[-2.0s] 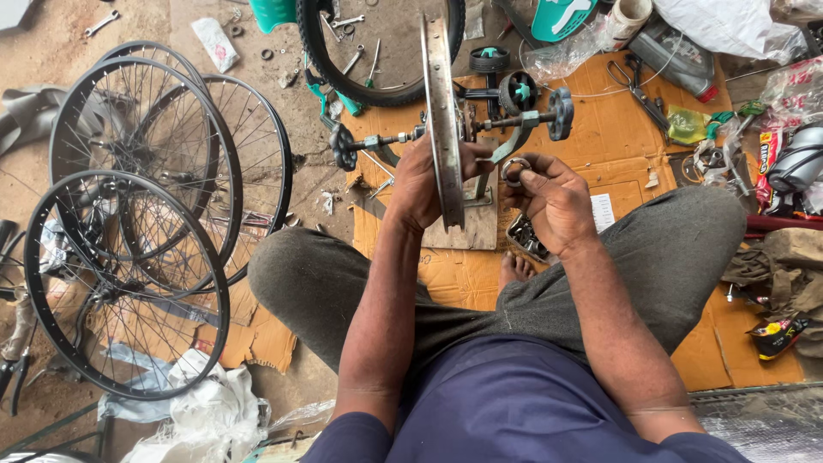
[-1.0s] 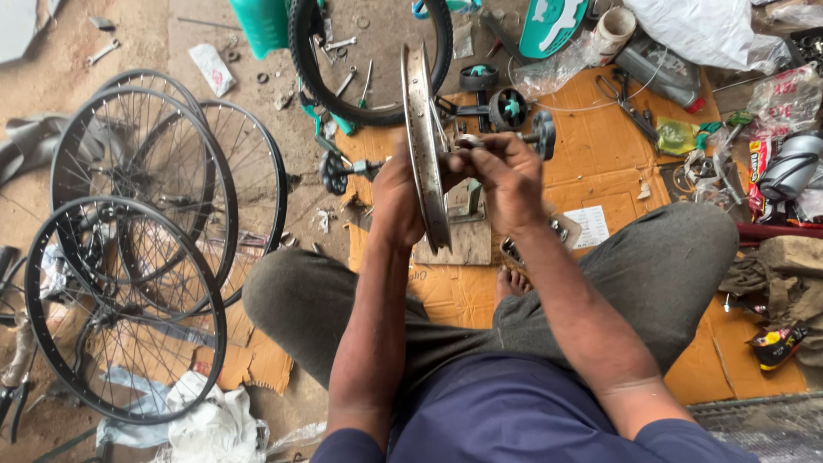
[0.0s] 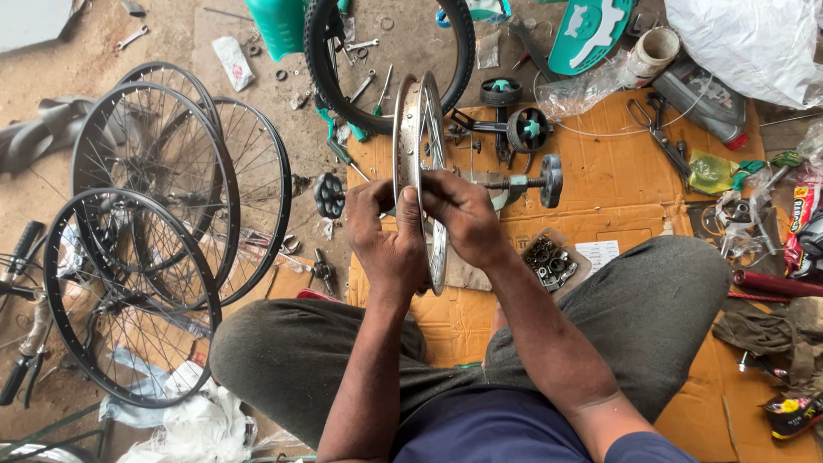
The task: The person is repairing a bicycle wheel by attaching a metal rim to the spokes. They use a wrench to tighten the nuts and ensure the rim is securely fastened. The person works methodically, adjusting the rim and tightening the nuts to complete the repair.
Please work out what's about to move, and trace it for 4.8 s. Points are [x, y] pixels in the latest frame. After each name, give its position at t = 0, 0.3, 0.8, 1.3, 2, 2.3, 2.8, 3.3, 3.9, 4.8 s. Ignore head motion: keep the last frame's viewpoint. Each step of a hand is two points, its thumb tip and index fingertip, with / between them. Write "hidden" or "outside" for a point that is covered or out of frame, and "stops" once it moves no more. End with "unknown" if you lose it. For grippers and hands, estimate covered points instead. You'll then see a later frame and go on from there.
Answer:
small silver spoked bicycle wheel: [419, 180] [417, 177] [432, 193] [435, 192] [433, 187] [440, 184] [445, 184] [445, 183] [443, 184] [443, 170]
left hand: [410, 190]/[399, 186] [386, 206]/[393, 200] [425, 267]/[431, 246] [442, 268]/[449, 261] [431, 246]/[433, 251] [435, 247]/[435, 257] [436, 253]/[442, 253] [442, 249]/[441, 248] [434, 242]/[438, 250] [434, 245]/[431, 243]
right hand: [424, 197]/[407, 184] [423, 211]/[414, 197] [442, 292]/[433, 290] [457, 287]/[450, 284] [448, 264]/[444, 261] [450, 257]/[442, 256] [442, 265]/[443, 247] [455, 249]/[452, 241] [441, 254]/[442, 257] [453, 247]/[444, 243]

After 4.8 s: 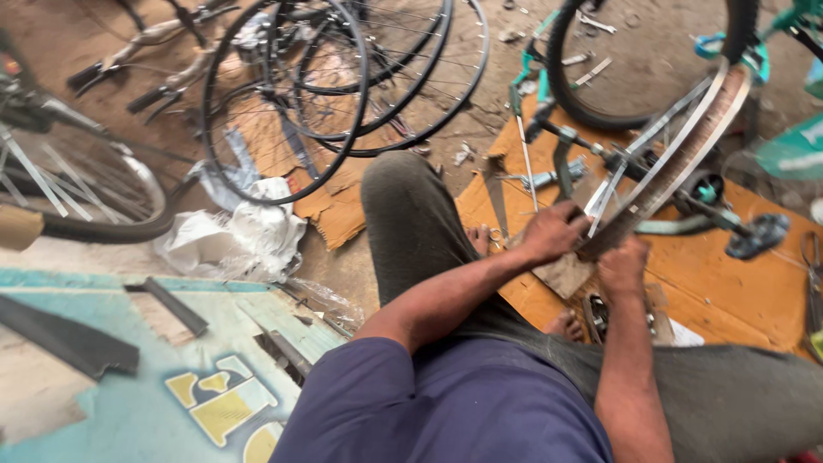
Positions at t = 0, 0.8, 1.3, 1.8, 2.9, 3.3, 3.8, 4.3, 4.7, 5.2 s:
small silver spoked bicycle wheel: [658, 159] [665, 186] [651, 180] [654, 177] [691, 151] [614, 171] [662, 189] [649, 196] [654, 194] [642, 227]
round metal spoke key: hidden hidden hidden hidden [616, 266] [587, 258] [592, 235] [583, 227] [586, 224] hidden
left hand: [593, 217]/[583, 216] [593, 238]/[591, 243] [600, 244]/[597, 238] [611, 240]/[594, 226] [616, 215]/[632, 217] [587, 237]/[572, 222] [596, 231]/[583, 236] [592, 240]/[584, 225] [607, 234]/[587, 221] [571, 23]/[570, 26]
right hand: [601, 233]/[597, 224] [568, 268]/[582, 257] [569, 266]/[584, 258] [578, 260]/[594, 259] [590, 265]/[607, 266] [572, 258]/[588, 242] [565, 268]/[584, 256] [590, 266]/[581, 270] [588, 255]/[590, 241] [580, 261]/[584, 253]

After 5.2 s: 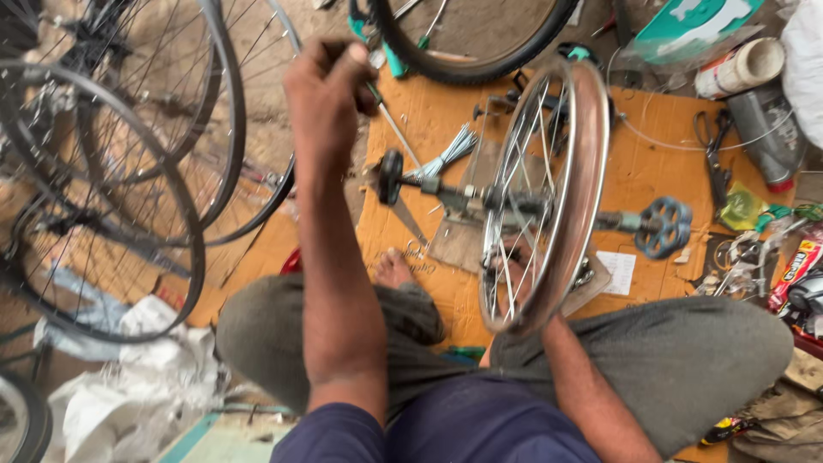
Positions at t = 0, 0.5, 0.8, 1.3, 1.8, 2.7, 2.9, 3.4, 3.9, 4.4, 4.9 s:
small silver spoked bicycle wheel: [543, 201] [515, 267] [489, 248] [487, 251] [457, 262] [468, 175] [442, 178] [474, 197] [508, 222] [486, 223] [472, 221]
slim steel wrench: [408, 8] [408, 8] [408, 8] [407, 18] [416, 48] [337, 272] [371, 275] [435, 281] stops
left hand: [360, 52]/[363, 51] [427, 29]/[423, 22] [425, 19]/[417, 12] [424, 12]/[404, 11] [453, 14]/[461, 7] [407, 295]/[421, 283] [454, 372]/[462, 360] [433, 284]/[427, 276] [471, 301]/[477, 288] [473, 291]/[475, 279] [456, 281]/[454, 278]
right hand: [500, 262]/[500, 248] [508, 274]/[501, 257] [504, 269]/[502, 258] [507, 265]/[509, 268] [492, 275]/[492, 271] [481, 266]/[483, 250] [468, 266]/[470, 250] [491, 258]/[489, 261] [501, 304]/[496, 295] [496, 268]/[493, 264] [487, 288]/[483, 281]

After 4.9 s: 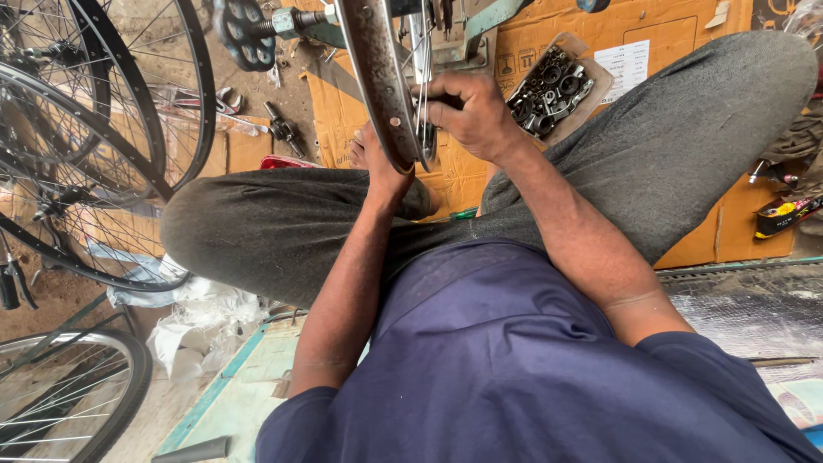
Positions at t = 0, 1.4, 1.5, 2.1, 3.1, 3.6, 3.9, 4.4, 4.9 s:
small silver spoked bicycle wheel: [388, 39] [378, 23] [378, 21] [394, 17] [386, 8] [356, 3] [360, 34] [364, 45] [367, 44]
round metal spoke key: hidden hidden hidden hidden [472, 87] [467, 126] hidden hidden hidden
left hand: [401, 118]/[403, 118] [392, 105]/[393, 86] [388, 106]/[389, 84] [406, 111]/[408, 111] [386, 113]/[397, 86] outside outside outside [353, 8]/outside
right hand: [424, 109]/[418, 103] [413, 113]/[425, 114] [414, 105]/[431, 102] [434, 103]/[432, 89] [480, 73]/[485, 66] [477, 104]/[475, 106] [452, 113]/[442, 97] [415, 31]/outside outside

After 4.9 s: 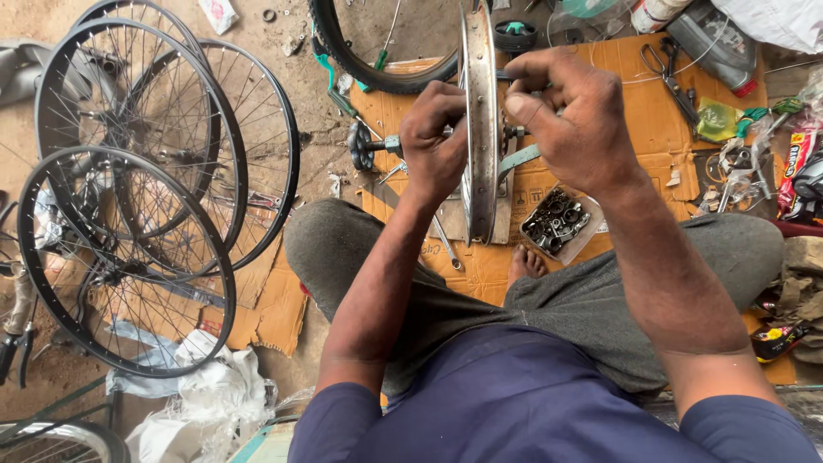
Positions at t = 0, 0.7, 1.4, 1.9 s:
left hand: [478, 109]/[478, 105] [481, 131]/[493, 109] [487, 119]/[482, 120] [497, 112]/[478, 121]
right hand: [514, 100]/[510, 74] [492, 123]/[490, 84] [498, 123]/[507, 97] [499, 125]/[511, 97]

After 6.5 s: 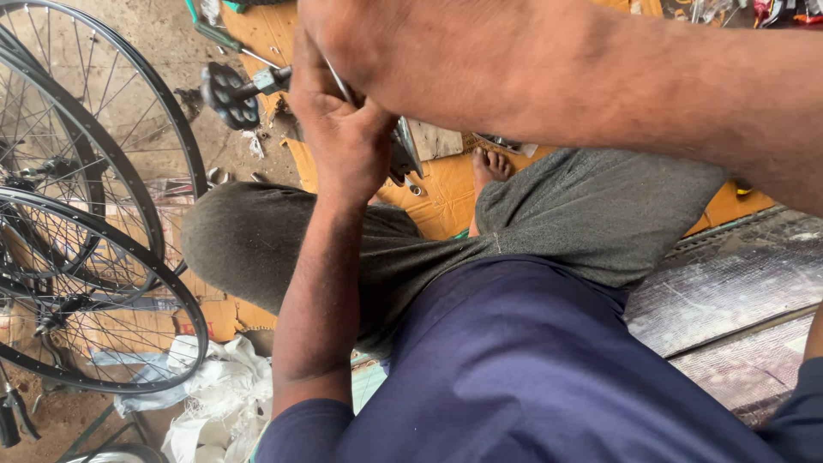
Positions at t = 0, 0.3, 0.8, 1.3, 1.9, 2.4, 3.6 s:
small silver spoked bicycle wheel: [375, 77] [345, 53] [327, 44] [317, 25] [305, 28] [259, 29] [332, 30]
left hand: [408, 77]/[342, 3] [398, 75]/[351, 31] [405, 74]/[350, 31] [413, 94]/[363, 49] [401, 87]/[363, 61] [333, 67]/[284, 43] [373, 71]/[324, 27]
right hand: [334, 57]/[330, 22] [336, 33]/outside [331, 46]/[342, 37] [330, 75]/[331, 56] [340, 70]/[362, 60] outside [523, 130]/[506, 126]

